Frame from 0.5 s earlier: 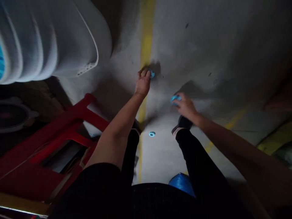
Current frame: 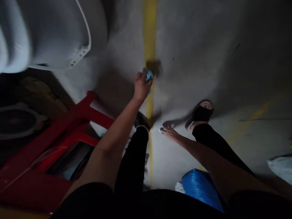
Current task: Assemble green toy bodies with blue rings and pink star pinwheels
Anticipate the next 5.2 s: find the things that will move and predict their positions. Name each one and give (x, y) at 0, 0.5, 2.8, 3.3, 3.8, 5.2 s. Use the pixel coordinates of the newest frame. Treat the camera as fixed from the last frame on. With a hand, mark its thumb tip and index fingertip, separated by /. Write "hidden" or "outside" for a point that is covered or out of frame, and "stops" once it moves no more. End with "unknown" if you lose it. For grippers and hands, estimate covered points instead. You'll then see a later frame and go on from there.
blue plastic ring: (149, 76) (125, 119) hidden hidden hidden hidden
blue plastic ring: (161, 130) (162, 122) hidden hidden hidden hidden
blue plastic ring: hidden hidden outside (0, 26) hidden hidden
left hand: (151, 80)/(149, 79) (134, 114)/(131, 115) outside (20, 33)/(11, 31) outside unknown
right hand: (163, 136)/(161, 134) (165, 123)/(164, 124) unknown

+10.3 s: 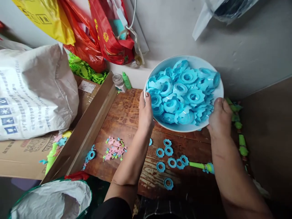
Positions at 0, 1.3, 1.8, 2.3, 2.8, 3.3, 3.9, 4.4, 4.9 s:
white bucket of blue rings: (183, 94) (166, 104) (172, 103) (160, 112) (160, 112) (160, 112) (160, 112) hidden hidden
red and yellow stool with woven cushion: (126, 209) (126, 209) (126, 209) (126, 209) outside (137, 218) outside outside outside
green woven sack of pink stars: (55, 200) (55, 200) (55, 200) (55, 200) (55, 200) (55, 200) (55, 200) outside outside
left hand: (146, 93)/(147, 89) (140, 117)/(139, 110) (137, 123)/(138, 116) (123, 161)/(124, 151) outside outside outside outside outside
right hand: (218, 98)/(210, 94) (173, 124)/(175, 122) (182, 138)/(183, 131) unknown

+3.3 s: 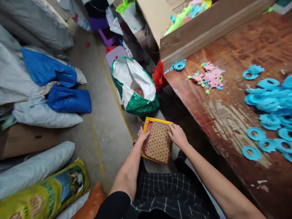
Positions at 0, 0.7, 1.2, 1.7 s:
red and yellow stool with woven cushion: (157, 141) (152, 158) (161, 152) (161, 152)
green woven sack of pink stars: (135, 87) (135, 87) (131, 101) (136, 103)
left hand: (150, 132)/(141, 127) (141, 145)/(140, 138) (119, 82)/(113, 78) (116, 101)/(127, 107)
right hand: (170, 133)/(170, 126) (152, 137)/(160, 132) (115, 121)/(113, 122) (125, 98)/(126, 99)

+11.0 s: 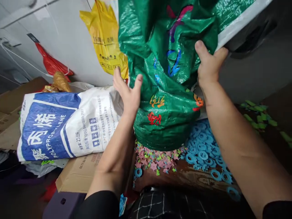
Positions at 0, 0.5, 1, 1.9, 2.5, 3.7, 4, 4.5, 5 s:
green woven sack of pink stars: (167, 76) (175, 52) (156, 83) (161, 90) stops
blue plastic ring: hidden hidden hidden (254, 154) (254, 154) (254, 154) (254, 154) (254, 154) (243, 157)
left hand: (149, 80)/(140, 70) (159, 93)/(151, 86) (154, 94)/(149, 90) (190, 150)/(189, 138) (181, 157)/(184, 149) (210, 183)/(216, 177) (214, 189)/(217, 181) unknown
right hand: (194, 41)/(197, 42) (181, 83)/(187, 76) (157, 96)/(158, 92) (179, 137)/(180, 128) (223, 145)/(225, 139) (224, 147)/(219, 140) (261, 157)/(272, 157) outside (244, 151)/(243, 148)

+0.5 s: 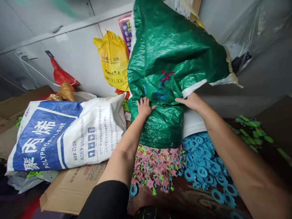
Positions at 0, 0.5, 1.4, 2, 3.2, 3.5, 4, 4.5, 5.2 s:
white bucket of blue rings: (195, 125) (195, 125) (195, 125) (195, 125) (195, 125) (195, 125) (195, 125) (195, 125) (206, 120)
green woven sack of pink stars: (171, 73) (154, 97) (159, 103) stops
green toy body with blue ring: hidden hidden (265, 188) (265, 188) (265, 188) (259, 186) hidden hidden hidden
blue plastic ring: hidden hidden (257, 173) (257, 173) (257, 173) (257, 173) (257, 173) (246, 177) (231, 182)
left hand: (157, 106)/(150, 100) (153, 107)/(148, 103) (188, 166)/(187, 153) (179, 174)/(181, 164) (212, 207)/(219, 199) (217, 215)/(220, 205) unknown
right hand: (176, 98)/(181, 93) (155, 109)/(156, 105) (177, 151)/(178, 141) (222, 161)/(223, 155) (224, 164)/(218, 156) (263, 177)/(274, 177) (290, 142)/outside (245, 170)/(244, 166) (235, 182)/(236, 173)

